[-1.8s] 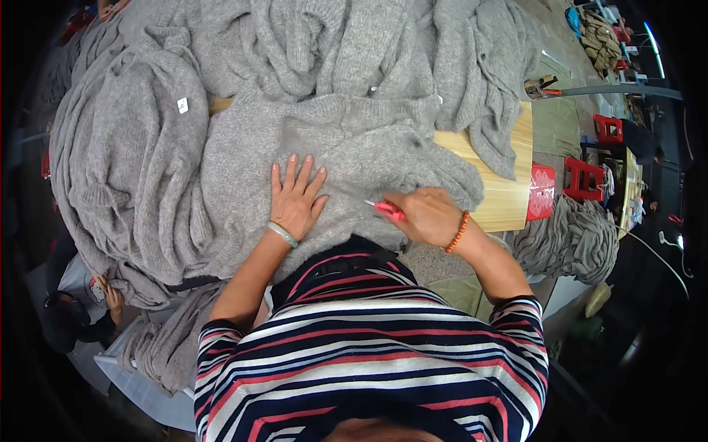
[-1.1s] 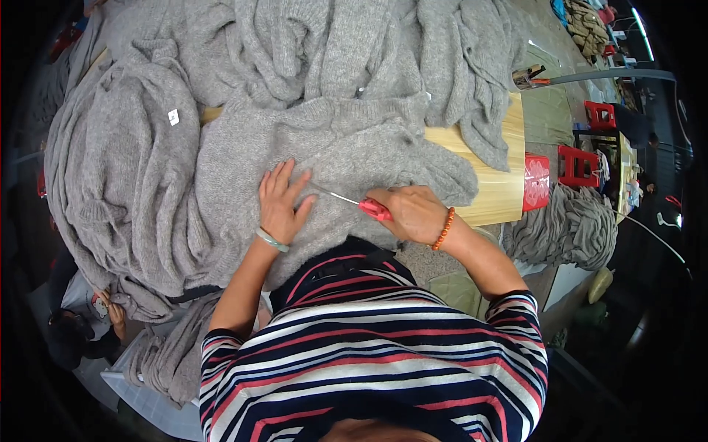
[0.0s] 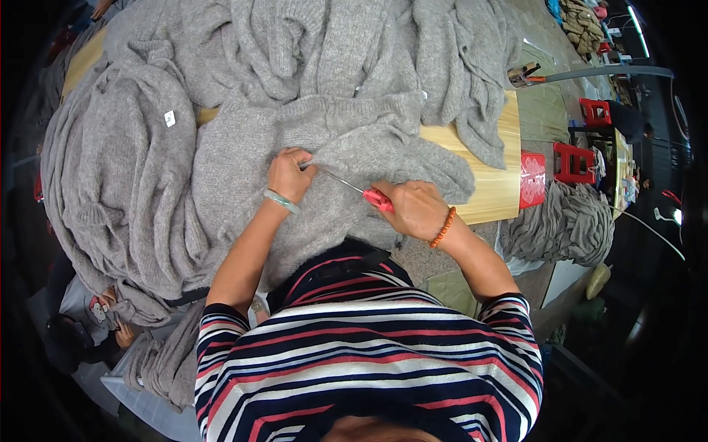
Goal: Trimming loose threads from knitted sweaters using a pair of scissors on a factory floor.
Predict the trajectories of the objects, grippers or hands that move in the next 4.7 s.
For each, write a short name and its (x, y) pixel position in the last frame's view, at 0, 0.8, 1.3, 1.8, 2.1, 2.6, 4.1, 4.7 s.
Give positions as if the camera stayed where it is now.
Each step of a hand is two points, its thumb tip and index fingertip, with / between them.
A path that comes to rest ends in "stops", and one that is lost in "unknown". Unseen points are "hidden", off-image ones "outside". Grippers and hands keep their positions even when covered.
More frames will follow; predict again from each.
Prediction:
red-handled air blow gun: (376, 199) (361, 192) (388, 221) (365, 210) (356, 201) (355, 200) (316, 246) (402, 168)
gray knitted sweater: (330, 177) (324, 177) (312, 180) (313, 180) (318, 179) (315, 182) (306, 199) (294, 230)
left hand: (315, 167)/(308, 161) (316, 199)/(308, 169) (299, 220)/(289, 190) (279, 189)/(264, 167) (281, 172)/(277, 167) (277, 183)/(273, 175) (239, 232)/(241, 219) (257, 256)/(248, 240)
right hand: (382, 208)/(385, 196) (370, 193)/(369, 181) (390, 222)/(384, 207) (368, 215)/(358, 197) (359, 208)/(356, 193) (356, 205)/(352, 189) (322, 256)/(307, 237) (380, 190)/(370, 166)

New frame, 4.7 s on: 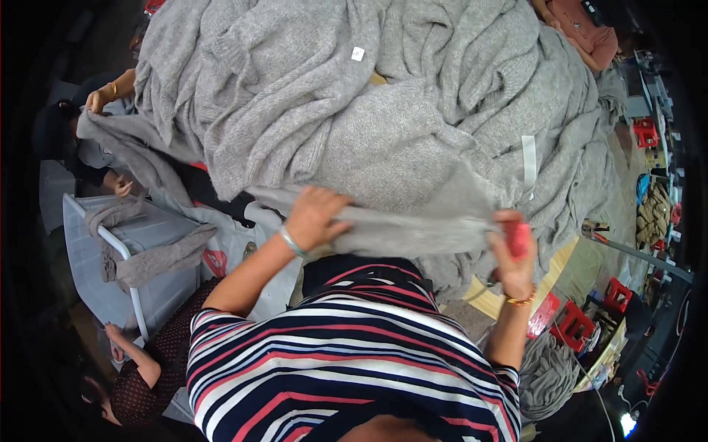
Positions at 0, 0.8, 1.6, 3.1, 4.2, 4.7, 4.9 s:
red-handled air blow gun: (517, 234) (615, 247) (474, 234) (459, 231) (471, 261) (485, 261) (487, 258)
gray knitted sweater: (404, 221) (511, 173) (459, 181) (468, 185) (469, 195) (473, 190) (474, 191)
left hand: (341, 217)/(347, 199) (530, 22)/(568, 53) (422, 152)/(421, 139) (439, 87)/(431, 50) (455, 154)/(454, 112) (456, 165)/(464, 131) (447, 180)/(478, 163)
right hand: (491, 239)/(498, 218) (603, 233)/(612, 223) (466, 244)/(472, 223) (456, 240)/(464, 221) (462, 262)/(472, 246) (475, 261)/(486, 241) (479, 259)/(489, 241)

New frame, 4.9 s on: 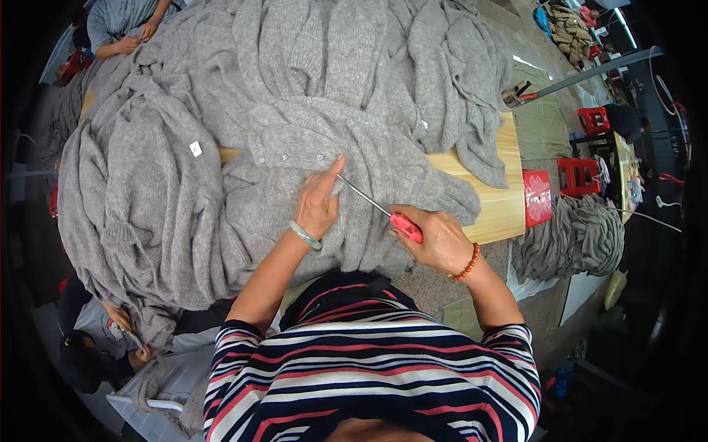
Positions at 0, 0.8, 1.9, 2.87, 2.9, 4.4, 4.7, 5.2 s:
red-handled air blow gun: (404, 225) (356, 176) (390, 226) (381, 222) (380, 225) (457, 127) (367, 235) (433, 165)
gray knitted sweater: (354, 177) (313, 169) (315, 171) (344, 161) (346, 159) (451, 80) (434, 76) (434, 76)
left hand: (327, 188)/(336, 154) (340, 220)/(343, 208) (302, 180)/(302, 181) (289, 174)/(295, 177) (289, 177)/(295, 180) (299, 240)/(282, 199) (287, 234)/(289, 213) (293, 261)/(273, 234)
right hand: (397, 233)/(395, 209) (354, 187)/(354, 164) (385, 234)/(377, 212) (380, 231)/(373, 217) (381, 233)/(374, 219) (450, 135)/(450, 115) (365, 241)/(355, 212) (433, 170)/(428, 148)

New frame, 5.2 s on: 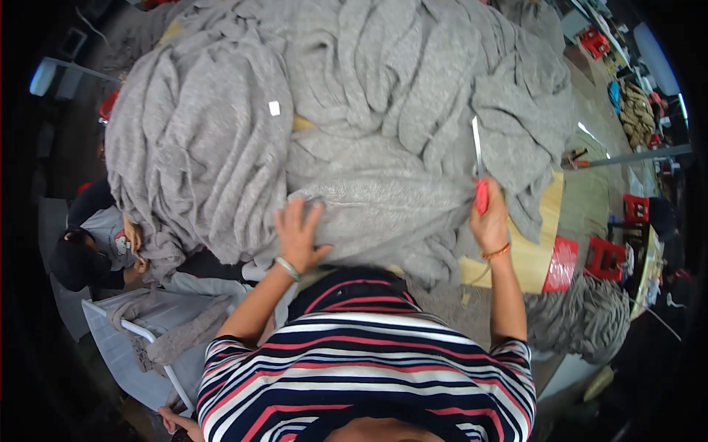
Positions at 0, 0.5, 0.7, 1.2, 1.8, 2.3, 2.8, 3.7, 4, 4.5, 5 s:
red-handled air blow gun: (482, 194) (580, 167) (559, 154) (425, 249) (421, 286) (431, 291) (567, 245) (446, 205) (450, 211) (399, 252) (366, 246)
gray knitted sweater: (376, 210) (401, 176) (409, 170) (382, 193) (392, 218) (474, 240) (419, 227) (394, 200) (386, 200) (380, 203) (375, 205)
left hand: (325, 241)/(317, 209) (329, 110)/(328, 97) (328, 74)/(318, 55) (317, 267)/(313, 262) (360, 245)/(384, 252) (460, 273)/(518, 284) (211, 163)/(227, 134) (327, 184)/(321, 172) (319, 167)/(323, 156) (309, 189)/(314, 185) (321, 199)/(328, 192)
right hand: (481, 200)/(483, 178) (571, 170)/(578, 150) (551, 161)/(558, 142) (423, 255)/(428, 239) (409, 291)/(418, 277) (413, 289)/(438, 273) (553, 242)/(572, 224) (443, 210)/(446, 194) (446, 218)/(449, 201) (398, 254)/(400, 228) (364, 250)/(371, 238)

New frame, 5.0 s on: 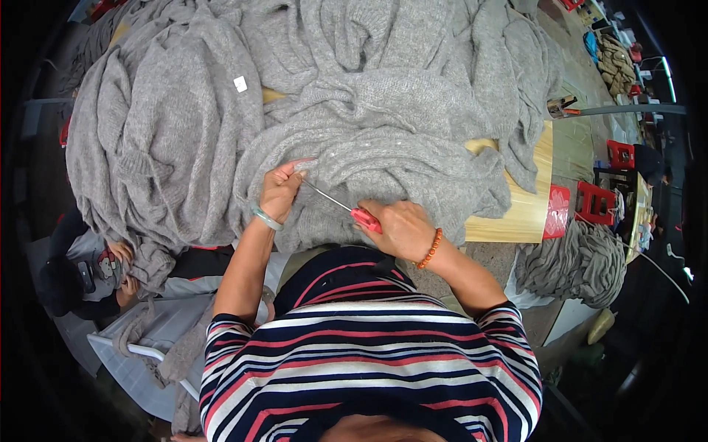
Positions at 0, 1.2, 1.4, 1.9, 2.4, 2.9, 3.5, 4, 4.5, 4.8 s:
red-handled air blow gun: (365, 219) (395, 212) (400, 217) (425, 213) (423, 214) (446, 219) (434, 219) (428, 233) (437, 219) (441, 233)
gray knitted sweater: (365, 171) (373, 164) (377, 165) (383, 167) (384, 167) (397, 168) (398, 166) (387, 169) stops
left hand: (305, 174)/(312, 165) (328, 165)/(329, 161) (335, 171)/(335, 161) (361, 155)/(359, 150) (356, 162)/(354, 158) (389, 158)/(382, 152) (381, 163)/(381, 150) (373, 169)/(376, 160) (371, 184)/(374, 173) (378, 194)/(381, 188)
right hand: (363, 224)/(368, 210) (389, 222)/(390, 200) (396, 222)/(395, 203) (421, 220)/(425, 201) (419, 219)/(421, 203) (444, 222)/(447, 209) (433, 223)/(433, 208) (426, 238)/(427, 222) (429, 225)/(433, 209) (430, 237)/(432, 220)

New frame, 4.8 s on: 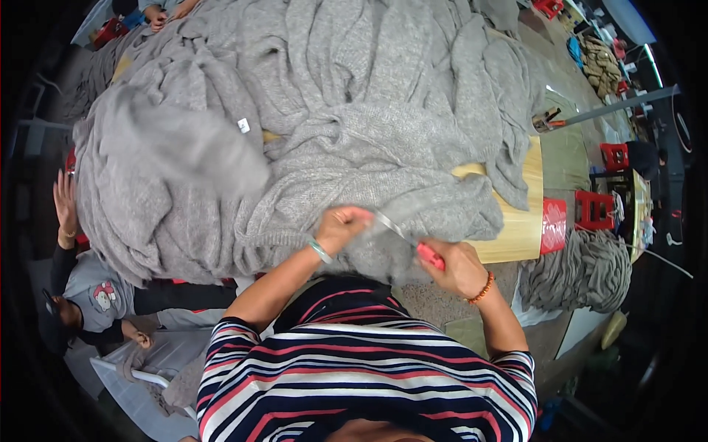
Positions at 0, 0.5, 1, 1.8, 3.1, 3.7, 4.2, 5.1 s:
red-handled air blow gun: (429, 255) (422, 210) (460, 188) (390, 96) (479, 217) (481, 177) (467, 145) (456, 245)
gray knitted sweater: (371, 199) (342, 202) (367, 197) (366, 187) (393, 207) (395, 198) (386, 193) (384, 199)
left hand: (369, 224)/(372, 218) (262, 209)/(249, 198) (298, 195)/(295, 186) (346, 238)/(353, 224) (312, 224)/(316, 187) (319, 196)/(316, 175) (309, 157)/(311, 145) (327, 166)/(316, 154)
right hand: (419, 260)/(420, 244) (412, 220)/(422, 195) (450, 193)/(455, 197) (390, 118)/(406, 119) (478, 232)/(484, 229) (477, 198)/(479, 186) (464, 164)/(468, 159) (455, 250)/(465, 238)

